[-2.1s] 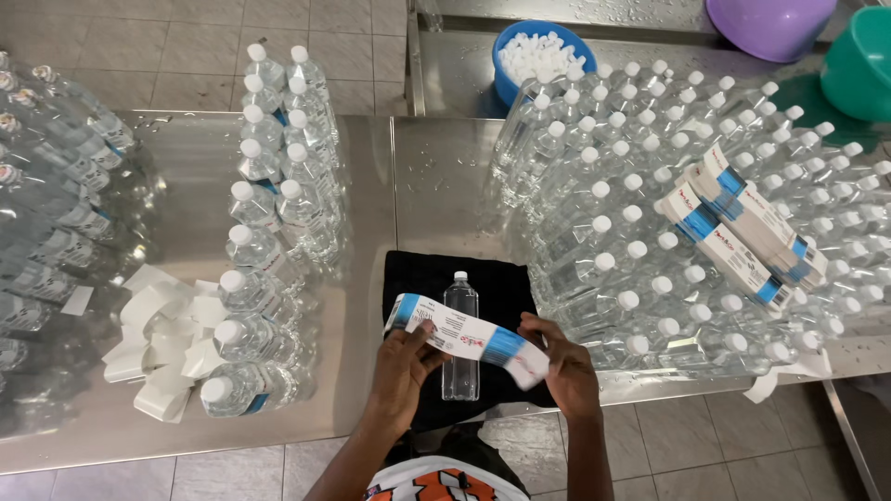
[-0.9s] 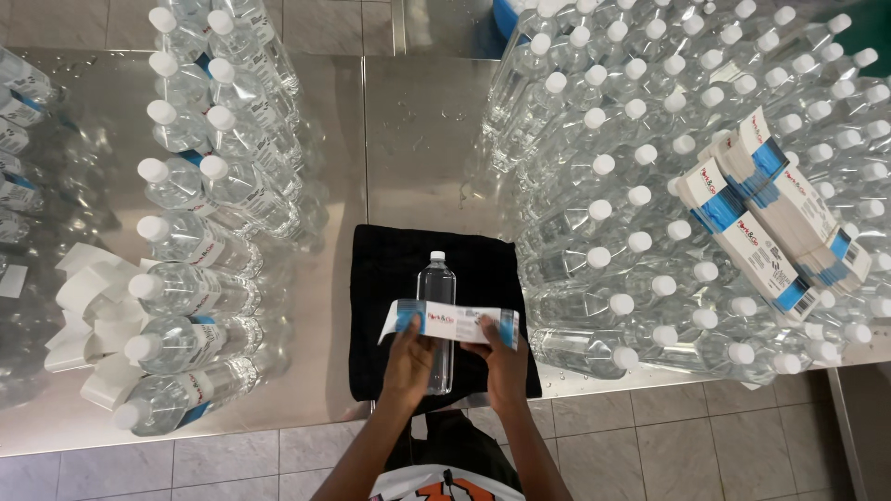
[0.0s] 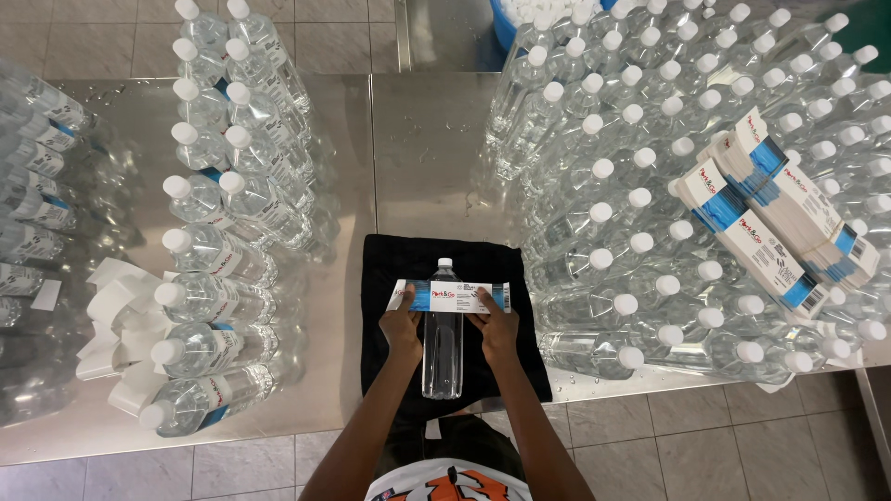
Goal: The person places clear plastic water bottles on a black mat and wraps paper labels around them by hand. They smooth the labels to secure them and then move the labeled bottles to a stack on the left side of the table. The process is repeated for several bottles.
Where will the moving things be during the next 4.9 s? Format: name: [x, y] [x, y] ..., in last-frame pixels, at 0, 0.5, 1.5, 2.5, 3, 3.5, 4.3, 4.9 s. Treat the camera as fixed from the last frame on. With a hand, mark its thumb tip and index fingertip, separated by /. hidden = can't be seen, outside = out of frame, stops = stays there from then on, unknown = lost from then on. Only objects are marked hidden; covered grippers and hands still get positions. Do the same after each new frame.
clear water bottle with white cap: [443, 334] [443, 334] [443, 334] [442, 333] [446, 297] [446, 315] [444, 318] [449, 325]
blue and white paper label: [448, 296] [450, 299] [451, 297] [449, 299] [446, 307] [443, 336] [436, 342] [440, 346]
left hand: [418, 287]/[406, 312] [415, 297]/[409, 297] [418, 289]/[410, 299] [421, 291]/[420, 297] [427, 296]/[425, 288] [421, 326]/[426, 307] [462, 348]/[429, 294] [458, 348]/[441, 309]
right hand: [478, 294]/[481, 300] [481, 297]/[485, 302] [479, 292]/[485, 303] [475, 295]/[474, 306] [480, 272]/[476, 273] [484, 297]/[475, 294] [476, 382]/[480, 353] [500, 320]/[451, 294]

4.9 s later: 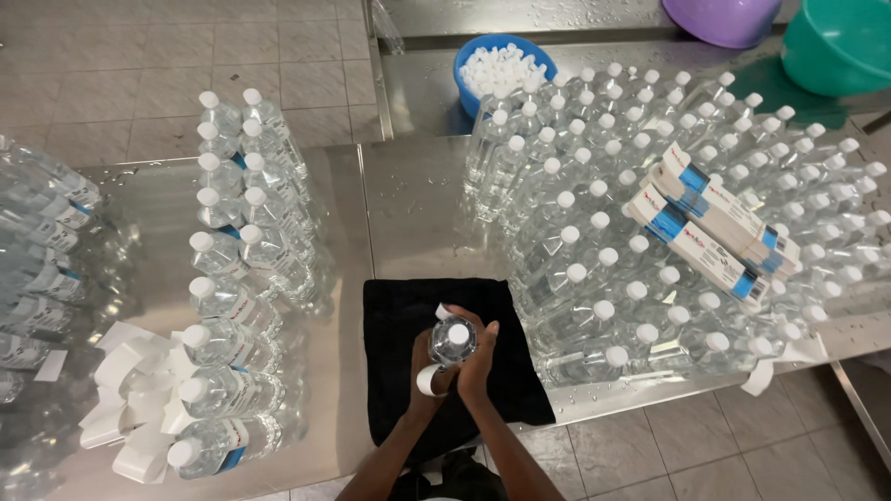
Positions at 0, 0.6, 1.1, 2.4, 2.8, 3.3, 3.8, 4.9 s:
clear water bottle with white cap: [452, 341] [455, 341] [449, 339] [440, 341] [300, 316] [268, 303] [278, 301] [278, 301]
blue and white paper label: [447, 358] [449, 358] [446, 356] [436, 356] [304, 326] [273, 313] [278, 306] [278, 306]
left hand: [462, 364]/[442, 333] [468, 368]/[466, 337] [437, 401]/[435, 380] [406, 316]/[453, 313] [336, 433]/[328, 411] [341, 431]/[343, 412] [424, 363]/[423, 326] [529, 188]/[509, 142]
right hand: [497, 333]/[450, 317] [473, 297]/[422, 335] [452, 383]/[471, 333] [419, 375]/[435, 334] [281, 355]/[310, 303] [249, 335]/[289, 284] [450, 325]/[427, 298] [690, 267]/[691, 254]

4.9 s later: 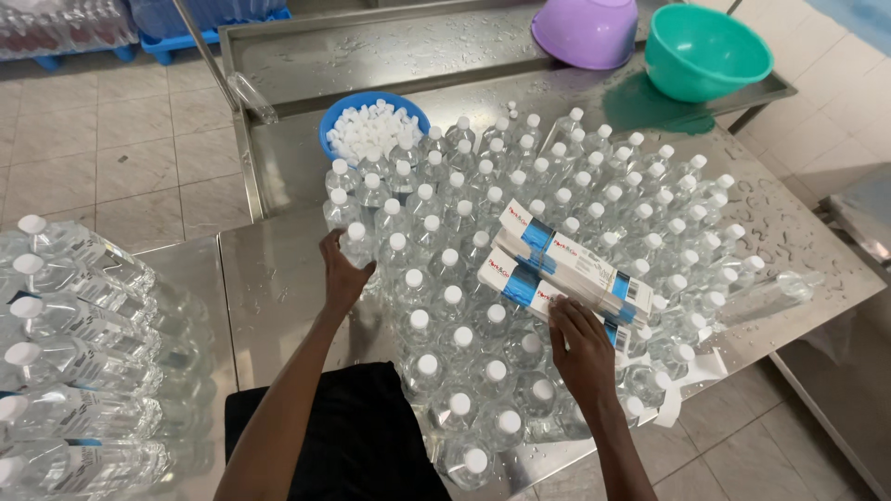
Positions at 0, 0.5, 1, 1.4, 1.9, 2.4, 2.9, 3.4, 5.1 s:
clear water bottle with white cap: [361, 256] [277, 365] [316, 489] [311, 495] stops
blue and white paper label: [551, 299] [542, 296] [369, 419] [316, 490] outside outside outside outside hidden
white label backing paper: hidden hidden hidden hidden hidden hidden hidden outside [806, 413]
left hand: [382, 267]/[347, 224] [272, 355]/[217, 332] [326, 443]/[291, 434] [231, 456]/[260, 421] outside outside outside outside unknown
right hand: [551, 329]/[550, 314] [563, 317]/[564, 308] [393, 449]/[400, 420] [353, 499]/[350, 471] outside outside outside outside/[320, 492] [859, 437]/[865, 430]

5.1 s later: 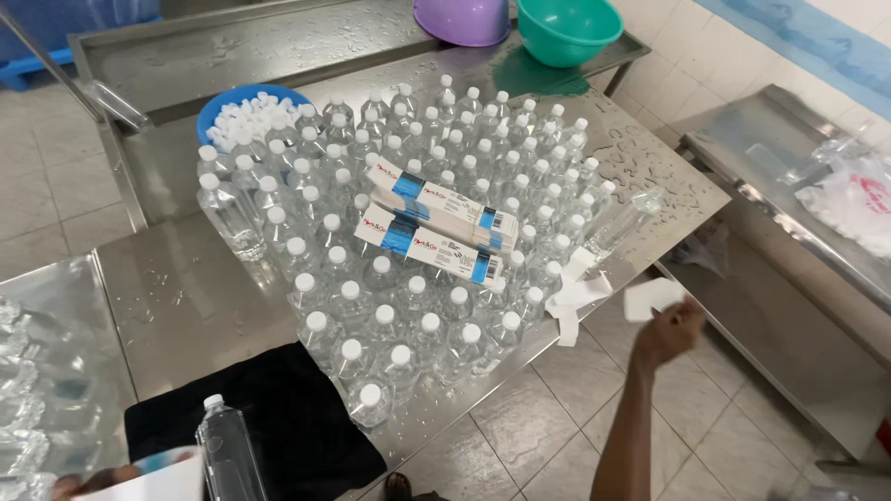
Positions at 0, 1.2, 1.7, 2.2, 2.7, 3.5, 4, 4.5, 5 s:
blue and white paper label: hidden outside outside outside [118, 447] [170, 435] outside outside [170, 484]
right hand: [689, 307]/[692, 301] outside outside outside [164, 438]/[166, 424] [204, 437]/[214, 423] outside outside [233, 469]/[220, 486]

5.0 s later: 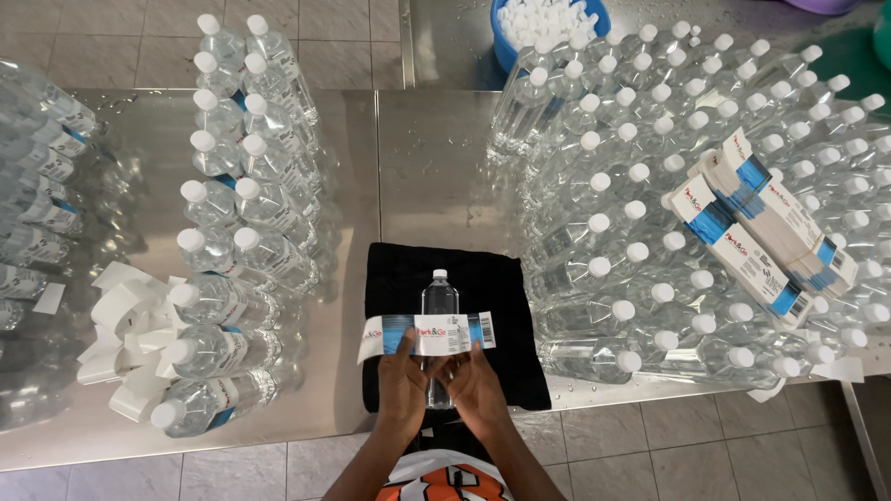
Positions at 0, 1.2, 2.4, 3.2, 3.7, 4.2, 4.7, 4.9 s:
clear water bottle with white cap: [440, 342] [440, 342] [440, 344] [448, 300] [451, 319] stops
blue and white paper label: [432, 334] [447, 306] [445, 306] [449, 304] [445, 334] stops
left hand: [413, 340]/[417, 351] [421, 303]/[413, 312] [428, 300]/[427, 316] [436, 295]/[439, 290] [448, 345]/[425, 286] [469, 349]/[440, 297] [475, 346]/[445, 303] [476, 341]/[446, 302]
right hand: [478, 350]/[456, 354] [477, 308]/[483, 306] [466, 306]/[476, 310] [478, 274]/[473, 276] [475, 300]/[469, 287] [474, 359]/[484, 324] [496, 314]/[460, 293] [495, 297]/[447, 297]

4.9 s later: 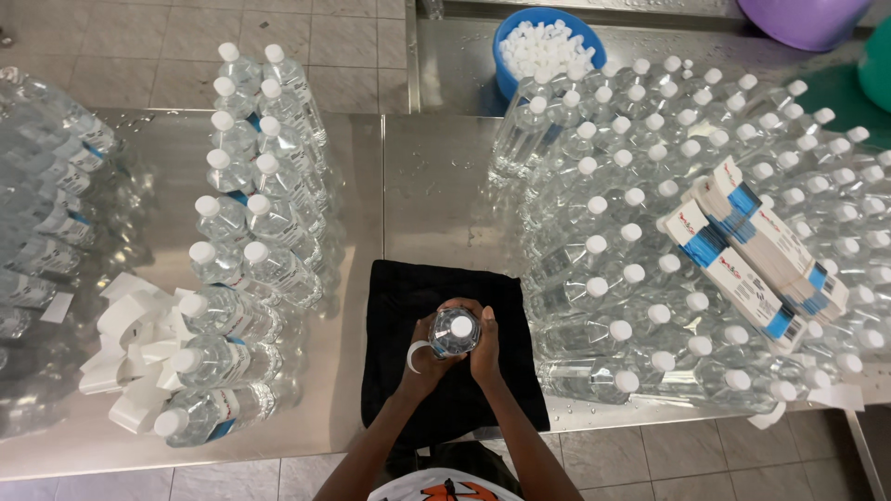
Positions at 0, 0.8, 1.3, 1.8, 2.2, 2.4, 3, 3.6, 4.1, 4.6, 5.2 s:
clear water bottle with white cap: [454, 333] [449, 330] [450, 328] [453, 339] [453, 358] [448, 335] [292, 311] [282, 294] stops
blue and white paper label: [448, 351] [438, 347] [444, 344] [450, 353] [447, 371] [441, 347] [295, 320] [282, 299] stops
left hand: [475, 357]/[447, 318] [445, 384]/[434, 365] [455, 378]/[423, 335] [425, 348]/[449, 320] [426, 343]/[461, 331] [388, 354]/[403, 308] [311, 445]/[303, 420] [303, 396]/[320, 362] [478, 433]/[501, 365] [492, 220]/[472, 195] [560, 147]/[523, 114]
right hand: [495, 313]/[448, 312] [489, 310]/[445, 309] [428, 355]/[442, 322] [423, 364]/[439, 328] [430, 362]/[440, 340] [410, 361]/[442, 327] [260, 362]/[293, 303] [320, 371]/[341, 336] [511, 375]/[469, 330] [663, 371]/[656, 351] [731, 302]/[734, 288]

